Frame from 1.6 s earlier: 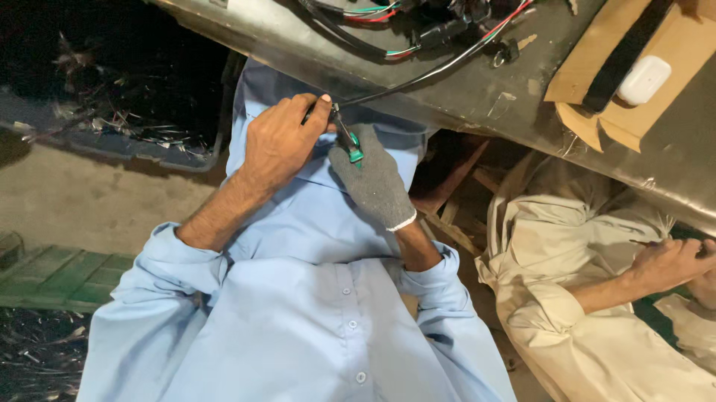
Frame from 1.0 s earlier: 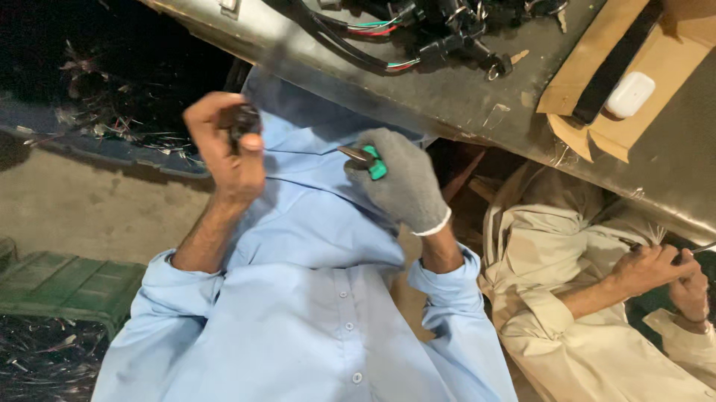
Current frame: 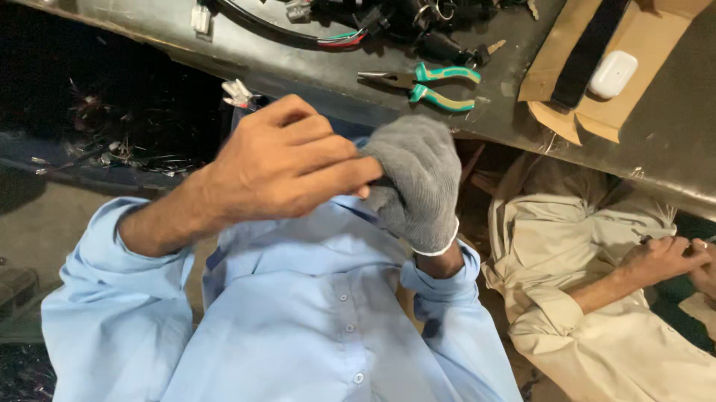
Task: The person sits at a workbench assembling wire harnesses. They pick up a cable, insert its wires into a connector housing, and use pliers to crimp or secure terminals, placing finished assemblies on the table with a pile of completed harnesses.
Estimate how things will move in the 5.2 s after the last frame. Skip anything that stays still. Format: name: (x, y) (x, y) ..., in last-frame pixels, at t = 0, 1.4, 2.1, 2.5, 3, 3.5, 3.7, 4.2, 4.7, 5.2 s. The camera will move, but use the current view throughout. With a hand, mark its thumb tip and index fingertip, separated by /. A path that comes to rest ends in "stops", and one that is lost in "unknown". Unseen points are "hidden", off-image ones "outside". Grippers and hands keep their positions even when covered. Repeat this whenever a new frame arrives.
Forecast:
green-handled needle-nose pliers: (423, 85) (423, 85) (423, 85) (423, 85) (423, 85) (403, 151) (402, 158) (364, 183) (356, 178) (364, 175)
black ignition switch harness: (308, 125) (448, 111) (432, 115) (423, 120) (430, 120) (392, 96) (423, 117) (409, 130) (412, 124) (406, 97)
left hand: (378, 184)/(386, 162) (317, 164)/(316, 146) (335, 171)/(342, 153) (353, 181)/(355, 164) (346, 196)/(352, 166) (323, 185)/(317, 139) (339, 204)/(333, 166) (350, 197)/(341, 169) (337, 196)/(328, 170) (336, 179)/(321, 149)
right hand: (362, 176)/(369, 148) (351, 141)/(349, 133) (340, 175)/(353, 157) (363, 176)/(369, 160) (353, 188)/(355, 179) (373, 144)/(400, 143) (370, 160)/(359, 157) (348, 192)/(355, 180) (346, 190)/(345, 165) (347, 191)/(354, 170)

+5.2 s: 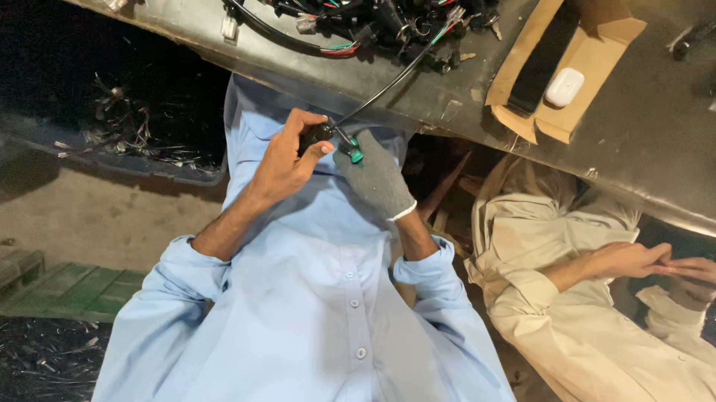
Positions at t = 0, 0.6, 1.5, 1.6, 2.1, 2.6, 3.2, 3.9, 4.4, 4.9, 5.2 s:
green-handled needle-nose pliers: (354, 151) (344, 152) (349, 145) (352, 148) (340, 143) (386, 68) (395, 63) stops
black ignition switch harness: hidden hidden hidden hidden hidden hidden outside (334, 130) (310, 77) (425, 83) (437, 120)
left hand: (330, 144)/(319, 122) (331, 138)/(319, 112) (331, 137)/(325, 116) (330, 136)/(325, 121) (338, 127)/(318, 102) (203, 54)/(149, 16) (335, 56)/(344, 57) (289, 101)/(267, 85) (172, 46)/(189, 9) (341, 148)/(329, 126) (338, 136)/(334, 116)
right hand: (338, 156)/(344, 141) (334, 159)/(346, 151) (332, 146)/(342, 133) (330, 144)/(338, 130) (319, 142)/(323, 135) (367, 69)/(387, 43) (368, 94)/(427, 61) (352, 138)/(352, 135) (342, 144)/(341, 121) (362, 122)/(361, 112) (348, 135)/(354, 114)

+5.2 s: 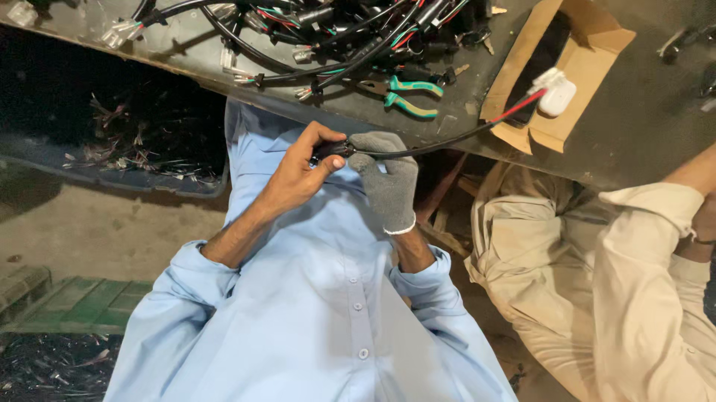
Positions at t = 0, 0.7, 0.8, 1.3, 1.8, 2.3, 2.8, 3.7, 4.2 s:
green-handled needle-nose pliers: (396, 92) (396, 92) (396, 92) (395, 89) (349, 165) (357, 163) (352, 167) (328, 167) (293, 164)
black ignition switch harness: (436, 145) (416, 100) (414, 102) (394, 91) (399, 105) (402, 113) (390, 101) (355, 97) (320, 99)
left hand: (344, 163)/(339, 143) (355, 157)/(359, 138) (356, 156)/(361, 138) (331, 130)/(334, 113) (335, 161)/(330, 141) (334, 153)/(338, 149) (337, 155)/(329, 136) (309, 145)/(300, 118) (275, 153)/(265, 122)
right hand: (353, 161)/(359, 142) (352, 150)/(359, 140) (349, 155)/(355, 141) (365, 137)/(405, 95) (335, 165)/(346, 150) (337, 159)/(345, 148) (339, 176)/(350, 164) (311, 173)/(326, 153) (268, 167)/(293, 158)

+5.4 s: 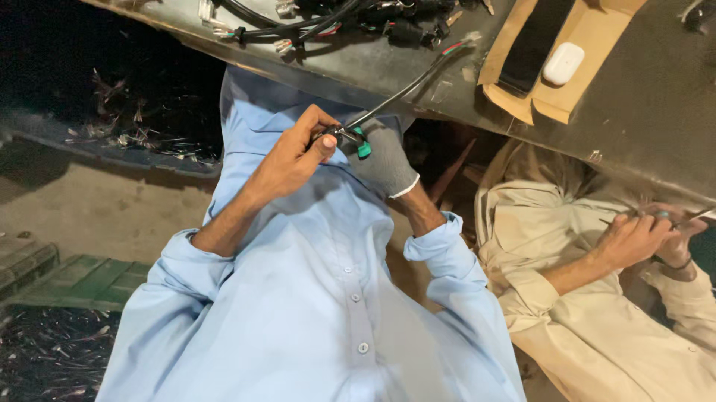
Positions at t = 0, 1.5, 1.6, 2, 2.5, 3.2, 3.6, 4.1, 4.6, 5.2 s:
green-handled needle-nose pliers: (359, 143) (354, 40) (357, 41) (357, 41) (357, 41) (357, 41) (357, 41) (357, 41) (355, 38) (314, 122)
black ignition switch harness: hidden hidden hidden (304, 90) (304, 127) (393, 97) (391, 110) (388, 78) (356, 54) (361, 69)
right hand: (343, 141)/(346, 127) (339, 42)/(363, 13) (355, 42)/(386, 13) (339, 104)/(338, 92) (309, 132)/(301, 114) (321, 119)/(320, 107) (308, 141)/(318, 122) (322, 117)/(333, 112) (339, 94)/(367, 52) (303, 124)/(308, 97)

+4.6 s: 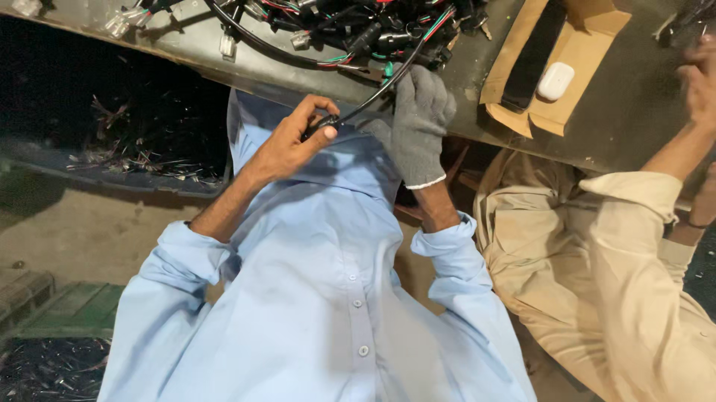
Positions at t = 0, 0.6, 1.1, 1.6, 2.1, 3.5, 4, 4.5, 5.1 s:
green-handled needle-nose pliers: (388, 76) (346, 150) (353, 154) (348, 162) (344, 151) (392, 81) stops
black ignition switch harness: (273, 53) (273, 53) (273, 53) (273, 53) (273, 53) (280, 48) (346, 124) (348, 144) (412, 96)
left hand: (335, 135)/(334, 114) (332, 156)/(327, 140) (334, 151)/(325, 134) (333, 150)/(323, 125) (332, 145)/(321, 125) (287, 57)/(286, 31) (316, 127)/(321, 107) (303, 118)/(290, 113) (344, 160)/(347, 138)
right hand: (370, 124)/(396, 87) (333, 151)/(337, 126) (336, 161)/(346, 150) (335, 167)/(348, 161) (325, 152)/(338, 144) (382, 83)/(399, 65) (371, 133)/(373, 121) (354, 161)/(352, 145) (375, 132)/(363, 132)

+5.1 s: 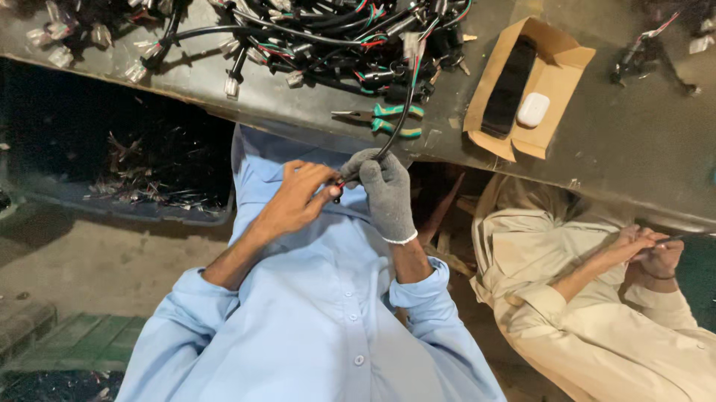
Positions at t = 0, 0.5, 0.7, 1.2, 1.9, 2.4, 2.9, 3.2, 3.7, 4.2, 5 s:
green-handled needle-nose pliers: (379, 118) (379, 118) (379, 118) (379, 118) (379, 118) (379, 118) (376, 175) (375, 172) (354, 187) (355, 194) (351, 194)
black ignition switch harness: (396, 132) (405, 151) (406, 152) (427, 170) (412, 160) (397, 146) (389, 148) (385, 147) (393, 162) (384, 157) (381, 144)
left hand: (339, 191)/(341, 171) (333, 183)/(335, 168) (333, 184)/(336, 168) (345, 190)/(354, 176) (354, 184)/(357, 175) (347, 175)/(351, 163) (336, 190)/(328, 161) (339, 195)/(331, 174) (339, 202)/(335, 185) (333, 193)/(328, 177) (339, 184)/(326, 160)
right hand: (365, 164)/(355, 165) (359, 175)/(356, 168) (355, 177)/(355, 167) (348, 192)/(359, 175) (355, 183)/(360, 175) (346, 170)/(351, 166) (355, 165)/(362, 154) (352, 159)/(347, 161) (346, 192)/(345, 165) (343, 202)/(348, 190) (340, 201)/(351, 193)

